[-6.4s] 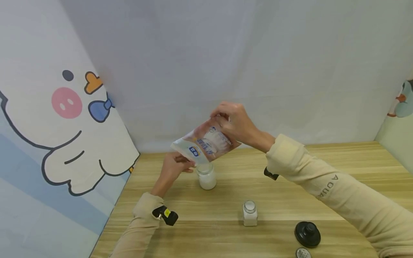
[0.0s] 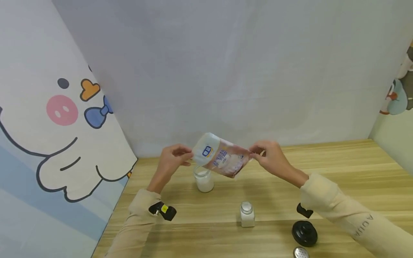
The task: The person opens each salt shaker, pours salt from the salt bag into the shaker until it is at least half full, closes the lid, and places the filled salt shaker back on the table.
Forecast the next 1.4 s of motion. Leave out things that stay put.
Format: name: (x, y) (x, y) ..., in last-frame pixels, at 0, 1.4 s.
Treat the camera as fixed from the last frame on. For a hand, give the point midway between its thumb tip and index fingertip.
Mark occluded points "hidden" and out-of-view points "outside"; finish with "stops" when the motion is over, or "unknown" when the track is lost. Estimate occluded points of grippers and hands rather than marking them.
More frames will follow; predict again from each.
pink and white salt bag: (221, 156) (241, 171)
left hand: (191, 152) (222, 143)
right hand: (244, 153) (259, 190)

